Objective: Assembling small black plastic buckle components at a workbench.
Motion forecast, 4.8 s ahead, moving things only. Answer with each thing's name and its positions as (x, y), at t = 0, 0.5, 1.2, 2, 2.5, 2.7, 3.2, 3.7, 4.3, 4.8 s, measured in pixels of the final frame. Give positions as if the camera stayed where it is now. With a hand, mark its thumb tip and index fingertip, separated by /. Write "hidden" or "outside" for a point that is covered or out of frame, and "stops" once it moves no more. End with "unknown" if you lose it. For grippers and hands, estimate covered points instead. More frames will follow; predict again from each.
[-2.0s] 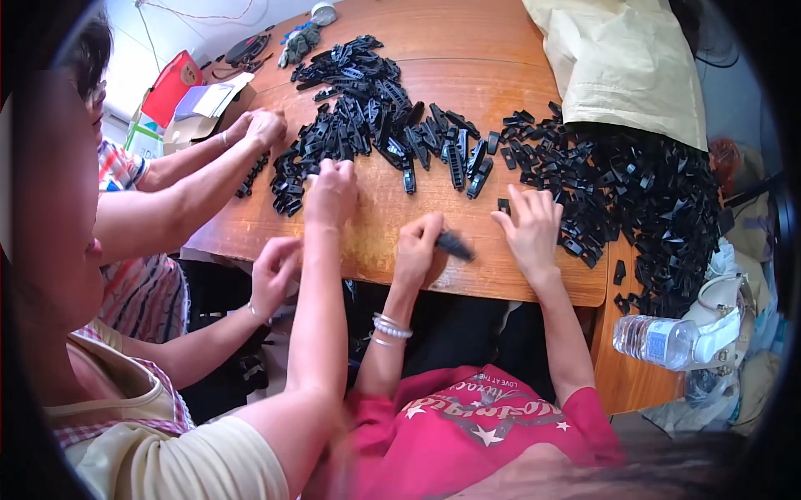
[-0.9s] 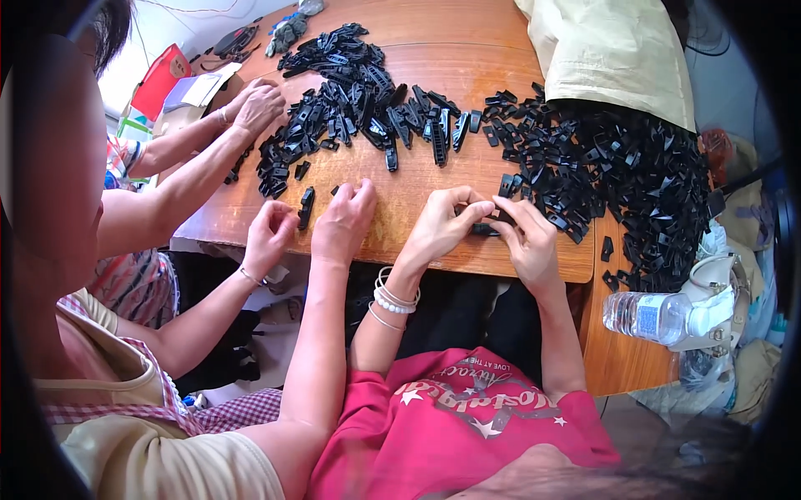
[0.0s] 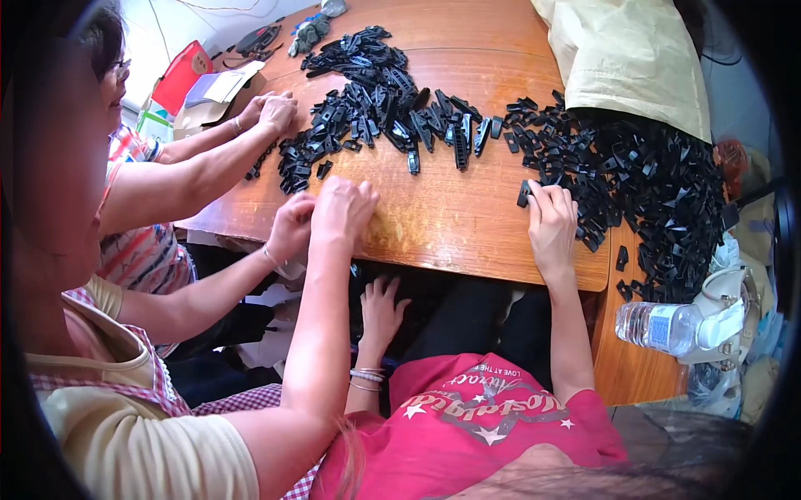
long black buckle base: (459, 147) (457, 140) (470, 236) hidden hidden hidden hidden hidden hidden hidden
small black buckle cap: (523, 195) (517, 213) (483, 235) hidden hidden hidden hidden hidden hidden hidden
long black buckle base: hidden hidden (472, 133) (475, 131) (480, 227) (475, 232) hidden hidden hidden hidden
small black buckle cap: hidden (517, 191) (517, 191) (516, 227) (516, 225) (497, 229) hidden hidden hidden hidden
long black buckle base: hidden hidden (490, 137) (490, 137) (490, 137) (490, 137) (490, 137) (481, 142) (482, 225) (473, 225)
small black buckle cap: hidden hidden hidden hidden hidden hidden hidden (532, 200) (505, 231) (487, 235)
left hand: (405, 293)/(397, 287) (470, 147)/(447, 140) (478, 246)/(477, 232) (471, 139)/(465, 140) (470, 240)/(461, 228) (467, 240)/(463, 226) (416, 306)/(407, 297) (490, 176)/(500, 153) (475, 238)/(475, 217) (475, 245)/(476, 228)
right hand: (529, 199)/(532, 184) (513, 222)/(521, 209) (493, 245)/(490, 228) (514, 236)/(520, 223) (516, 234)/(519, 218) (499, 240)/(499, 222) (535, 214)/(533, 206) (527, 212)/(528, 202) (506, 243)/(504, 224) (494, 243)/(490, 226)

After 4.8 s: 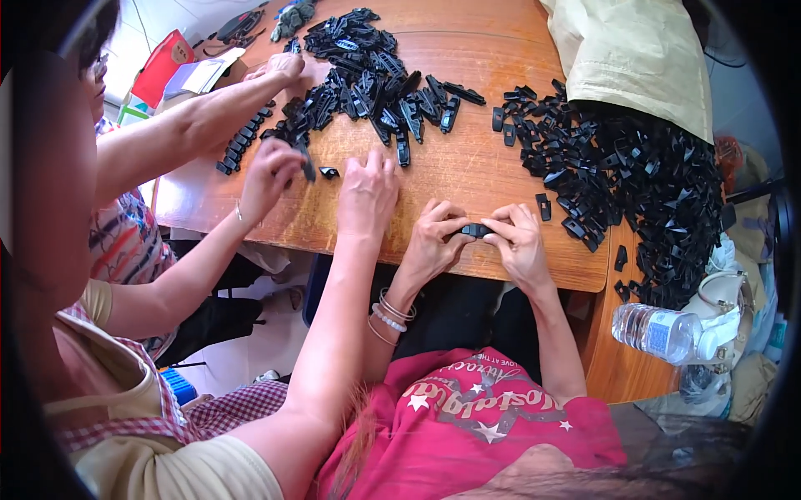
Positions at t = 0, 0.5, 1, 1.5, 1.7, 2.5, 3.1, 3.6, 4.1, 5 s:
long black buckle base: hidden (448, 163) (478, 181) (474, 216) (475, 217) hidden hidden hidden hidden hidden
small black buckle cap: (543, 206) (528, 202) (542, 217) (498, 205) (497, 218) hidden hidden hidden hidden hidden
bunch of long black buckle bases: hidden hidden hidden hidden hidden (398, 101) (409, 106) (430, 162) (402, 149) (411, 163)
bunch of small black buckle caps: hidden hidden hidden hidden hidden (519, 114) (518, 106) (517, 161) (507, 181) (512, 181)
long black buckle base: hidden hidden hidden hidden hidden hidden hidden hidden (465, 140) (493, 240)
small black buckle cap: hidden hidden hidden hidden hidden hidden hidden hidden (506, 137) (535, 227)
left hand: (469, 240)/(470, 223) (443, 125)/(438, 137) (466, 186)/(468, 180) (464, 220)/(462, 206) (464, 222)/(462, 204) (399, 287)/(391, 277) (436, 83)/(407, 70) (432, 137)/(432, 113) (464, 150)/(460, 140) (484, 246)/(482, 227)
right hand: (489, 239)/(485, 221) (530, 211)/(529, 205) (555, 212)/(542, 197) (501, 216)/(498, 193) (497, 230)/(496, 206) (492, 216)/(491, 204) (485, 117)/(491, 89) (470, 164)/(476, 143) (503, 142)/(504, 137) (528, 236)/(530, 218)

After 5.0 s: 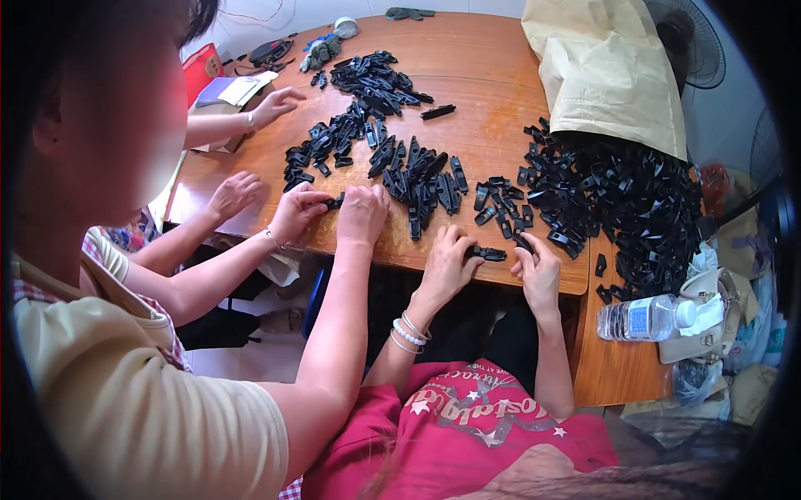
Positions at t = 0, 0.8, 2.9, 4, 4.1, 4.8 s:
long black buckle base: (486, 254) (468, 259) hidden hidden hidden hidden
small black buckle cap: (523, 242) (478, 262) hidden hidden hidden hidden
long black buckle base: hidden hidden (436, 213) (460, 262) stops
small black buckle cap: hidden hidden hidden (487, 259) (481, 260) (468, 263)
left hand: (478, 260)/(476, 242) (461, 250)/(460, 256) (483, 266)/(480, 257) (452, 271)/(446, 259) (450, 269)/(445, 255) (451, 269)/(447, 261)
right hand: (517, 250)/(518, 235) (504, 252)/(506, 242) (503, 270)/(503, 253) (494, 267)/(496, 253) (487, 270)/(489, 254) (477, 262)/(475, 247)

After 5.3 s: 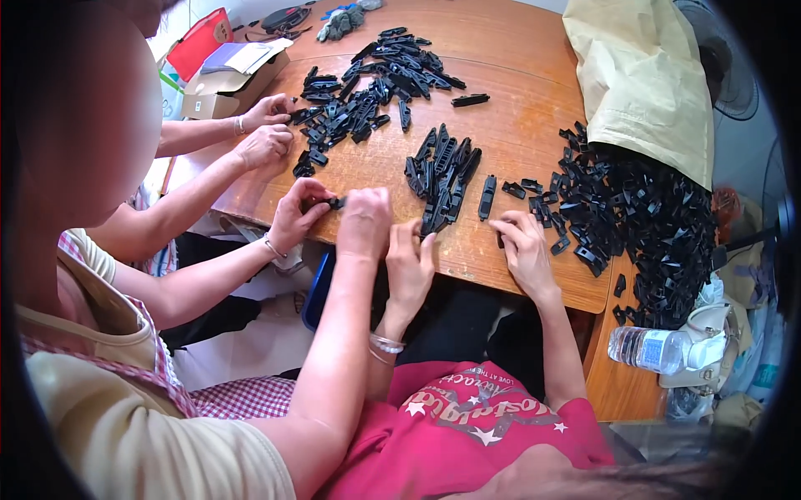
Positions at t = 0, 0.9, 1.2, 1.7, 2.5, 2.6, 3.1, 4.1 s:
long black buckle base: (425, 229) (477, 260) hidden hidden hidden hidden hidden hidden
small black buckle cap: (501, 237) (487, 260) hidden hidden hidden hidden hidden hidden
long black buckle base: (487, 196) (487, 196) (487, 196) (506, 213) (513, 252) (487, 262) hidden hidden
small black buckle cap: hidden hidden hidden (538, 221) (507, 265) (465, 283) hidden hidden
long black buckle base: hidden hidden hidden hidden (458, 202) (458, 202) (490, 251) hidden
small black buckle cap: hidden hidden hidden hidden (556, 242) (556, 242) (530, 243) hidden
left hand: (434, 236)/(422, 223) (469, 266)/(472, 254) (413, 301)/(410, 290) (492, 232)/(485, 220) (483, 261)/(484, 262) (463, 237)/(463, 256) (475, 253)/(472, 243) (379, 205)/(385, 195)
right hand: (501, 235)/(499, 220) (492, 271)/(491, 253) (515, 229)/(517, 219) (539, 234)/(535, 225) (521, 268)/(528, 254) (540, 254)/(550, 243) (524, 250)/(530, 231) (533, 225)/(543, 219)

